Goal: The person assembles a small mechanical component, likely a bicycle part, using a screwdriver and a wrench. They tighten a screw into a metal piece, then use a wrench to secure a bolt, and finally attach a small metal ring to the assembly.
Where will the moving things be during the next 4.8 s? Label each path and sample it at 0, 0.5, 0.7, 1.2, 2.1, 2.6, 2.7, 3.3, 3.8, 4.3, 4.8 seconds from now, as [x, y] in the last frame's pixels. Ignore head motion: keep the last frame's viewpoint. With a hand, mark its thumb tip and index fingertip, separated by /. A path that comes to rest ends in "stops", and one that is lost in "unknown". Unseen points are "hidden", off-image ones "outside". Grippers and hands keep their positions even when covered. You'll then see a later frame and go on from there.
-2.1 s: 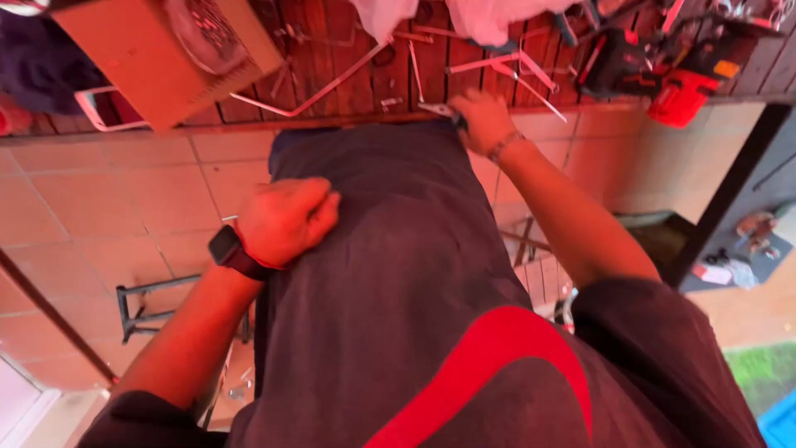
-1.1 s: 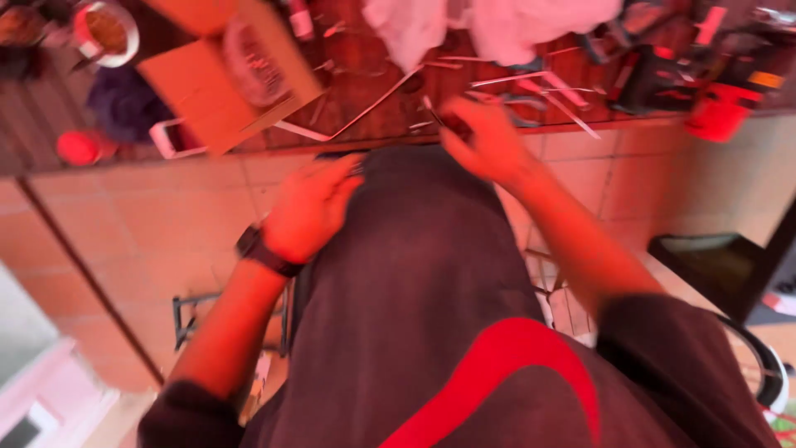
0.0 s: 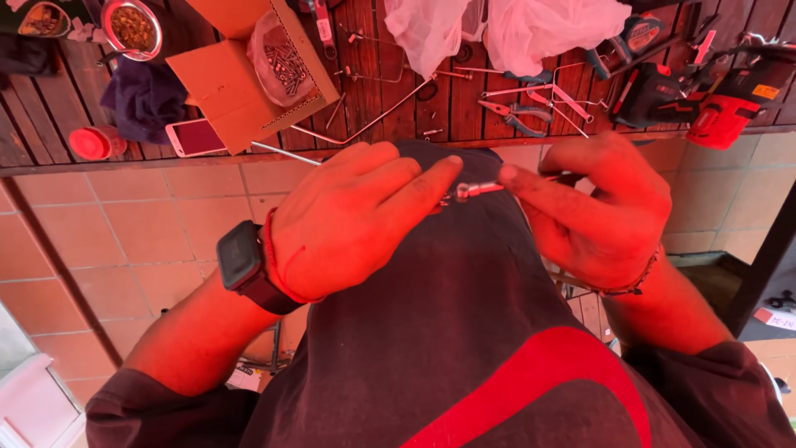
short chrome wrench-like shaft with ring end: [498, 185] [501, 198] [504, 210] [519, 190] [499, 186] [501, 184] [495, 171] [429, 142] [292, 133] [165, 153] [190, 152]
long thin metal rod with bolt: [292, 154] [287, 140] [283, 134] [276, 174] [200, 234] [202, 231] [192, 221] [196, 184] [298, 243] [280, 234] [295, 229]
left hand: [426, 190]/[451, 160] [443, 196]/[478, 157] [455, 204]/[481, 164] [473, 208]/[477, 142] [424, 193]/[427, 170] [428, 186]/[433, 151] [427, 173]/[446, 121] [394, 149]/[396, 135] [295, 179]/[309, 185] [220, 192]/[232, 183] [222, 182]/[234, 175]
right hand: [516, 175]/[507, 178] [525, 187]/[515, 189] [532, 203]/[521, 197] [563, 197]/[545, 163] [564, 187]/[515, 157] [555, 177]/[519, 159] [528, 175]/[513, 155] [471, 133]/[449, 133] [450, 78]/[449, 72] [472, 146]/[478, 139] [512, 149]/[515, 143]

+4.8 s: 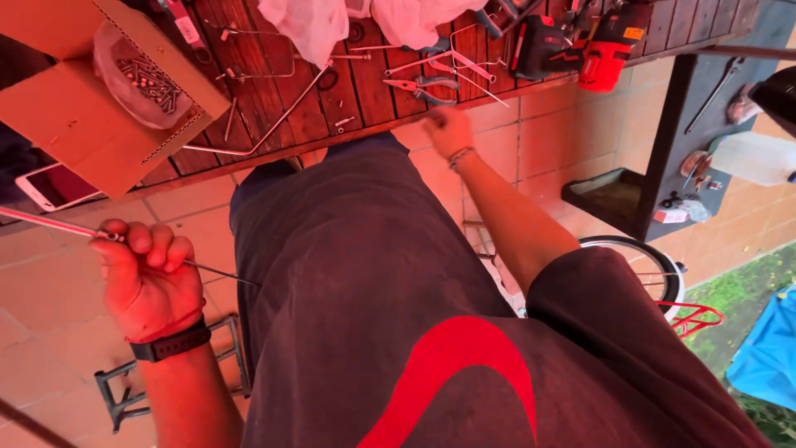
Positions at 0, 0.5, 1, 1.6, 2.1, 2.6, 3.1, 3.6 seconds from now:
short chrome wrench-like shaft with ring end: [44, 221] [131, 204] [205, 233] outside outside outside outside outside
long thin metal rod with bolt: [211, 270] [195, 289] hidden hidden outside outside outside outside
left hand: [102, 244]/[115, 231] [165, 239]/[170, 228] [206, 267]/[198, 261] outside outside [50, 271]/[33, 284] outside outside
right hand: [426, 122]/[427, 116] [470, 86]/[474, 79] [249, 94]/[247, 83] [181, 89]/[193, 90] [16, 168]/[10, 149] outside outside outside

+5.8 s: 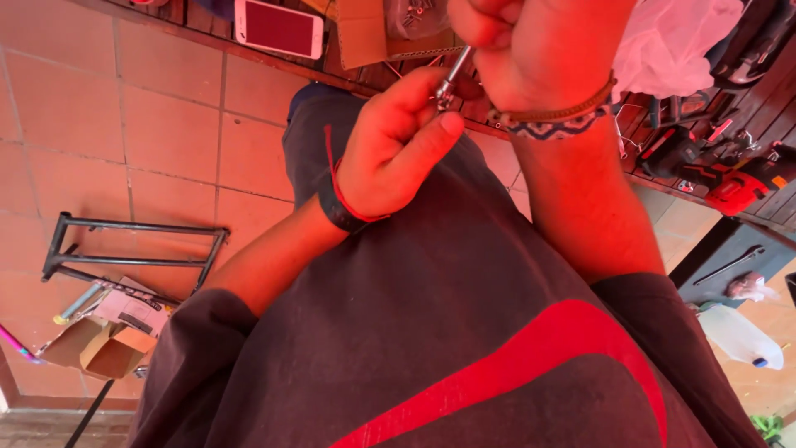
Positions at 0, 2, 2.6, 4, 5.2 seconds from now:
short chrome wrench-like shaft with ring end: [460, 65] [636, 39] [633, 107] [718, 77] [745, 195]
long thin metal rod with bolt: [443, 102] [526, 60] [567, 123] [573, 167] [588, 183]
left hand: [456, 114]/[471, 92] [504, 90]/[515, 54] [563, 139]/[591, 103] [585, 191]/[617, 149] [595, 204]/[621, 167]
right hand: outside outside outside [631, 248]/[669, 259] [613, 217]/[600, 188]

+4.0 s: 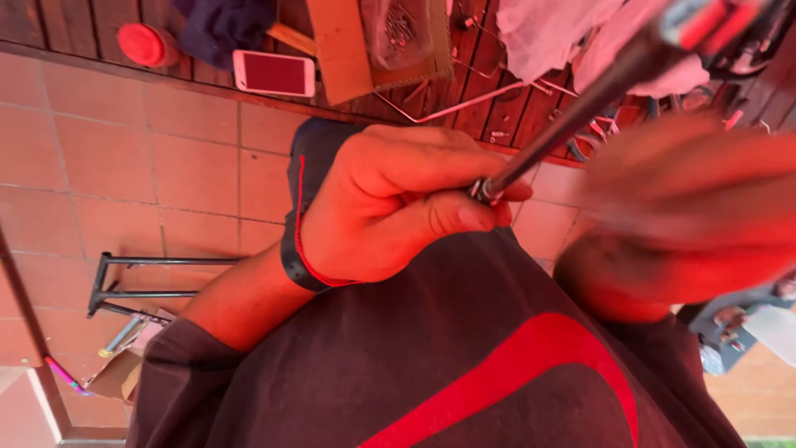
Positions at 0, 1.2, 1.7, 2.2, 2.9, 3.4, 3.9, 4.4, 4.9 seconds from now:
short chrome wrench-like shaft with ring end: [591, 102] [645, 207] [660, 185] [661, 238] [654, 149] [549, 70] [638, 124] [574, 117] [498, 152]
long thin metal rod with bolt: [480, 192] [489, 207] [495, 210] [475, 227] [459, 148] [457, 108] [439, 118] [441, 153] [423, 171]
small silver screw: hidden [527, 217] hidden hidden [531, 188] [516, 114] hidden hidden hidden
left hand: [490, 214]/[521, 172] [493, 227]/[522, 190] [512, 241]/[536, 188] [523, 245]/[548, 201] [510, 171]/[537, 143] [499, 106]/[518, 88] [526, 115]/[532, 82] [504, 121]/[513, 93] [504, 168]/[507, 133]
right hand: [568, 261]/[606, 270] [532, 234]/[532, 205] [534, 211]/[515, 196] [519, 244]/[523, 216] [516, 174]/[531, 173] [509, 133]/[534, 133] [543, 133]/[516, 100] [737, 82]/[745, 75] [527, 158]/[532, 155]

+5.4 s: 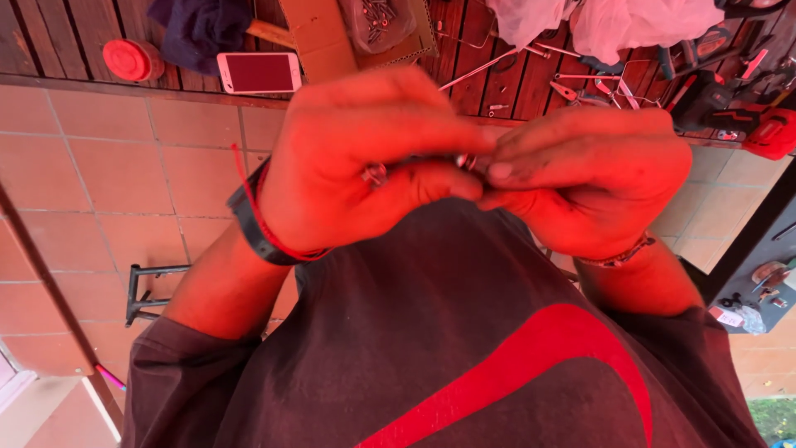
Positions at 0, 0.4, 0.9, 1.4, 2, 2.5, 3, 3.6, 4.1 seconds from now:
short chrome wrench-like shaft with ring end: [466, 162] [467, 158] [478, 153] [486, 152] [472, 153] [478, 151] [471, 127] [446, 124] [467, 99]
long thin metal rod with bolt: [374, 174] [387, 189] [392, 189] [417, 200] [399, 196] [414, 209] [398, 164] [402, 137] [406, 117]
small silver screw: hidden [489, 169] [495, 146] [510, 147] [492, 154] [492, 145] [492, 136] [462, 137] [471, 112]
left hand: [471, 184]/[490, 135] [465, 180]/[487, 132] [478, 180]/[483, 131] [484, 179]/[486, 150] [470, 182]/[472, 150] [450, 164]/[468, 132] [465, 159]/[476, 111] [438, 131]/[449, 107] [467, 100]/[485, 101]
right hand: [481, 197]/[501, 178] [481, 181]/[497, 159] [542, 127]/[487, 139] [514, 148]/[509, 136] [505, 179]/[490, 141] [497, 113]/[466, 145] [492, 146]/[488, 141] [488, 120]/[465, 177] [578, 72]/[576, 51]

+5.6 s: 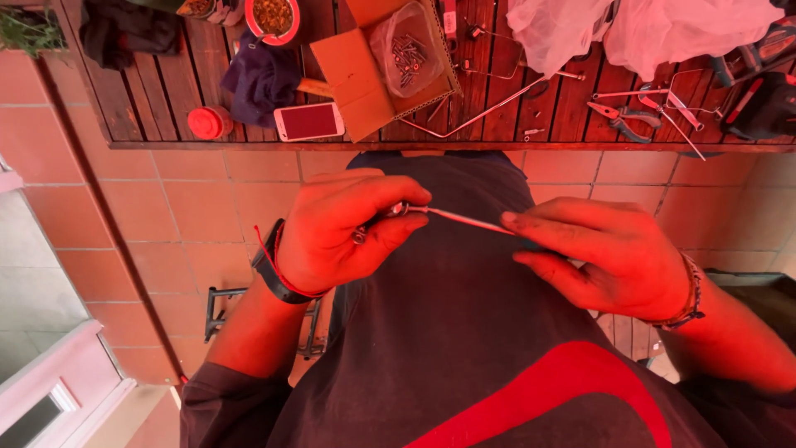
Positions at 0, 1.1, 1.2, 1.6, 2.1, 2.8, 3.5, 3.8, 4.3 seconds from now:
short chrome wrench-like shaft with ring end: [398, 208] [399, 182] [399, 181] [406, 177] [413, 183] [407, 209] [416, 220] [409, 217] [404, 216]
long thin metal rod with bolt: [359, 234] [363, 211] [362, 208] [370, 204] [376, 211] [367, 226] [391, 239] [383, 236] [380, 231]
small silver screw: [418, 209] [417, 184] [416, 185] [423, 181] [430, 186] [423, 217] [434, 218] [428, 220] [422, 221]
screwdriver with dark teal handle: [522, 235] [497, 233] [499, 223] [504, 220] [507, 231] [510, 261] [525, 238] [525, 253] [528, 260]
left hand: [419, 217]/[422, 198] [429, 201]/[424, 153] [426, 200]/[426, 156] [432, 196]/[432, 155] [437, 196]/[440, 157] [435, 235]/[437, 196] [446, 231]/[450, 193] [438, 232]/[443, 199] [432, 226]/[432, 217]
right hand: [520, 257]/[510, 222] [506, 259]/[499, 214] [509, 247]/[503, 212] [513, 244]/[510, 213] [522, 250]/[510, 216] [539, 267]/[494, 239] [539, 251]/[504, 213] [545, 266]/[500, 236] [550, 274]/[499, 245]

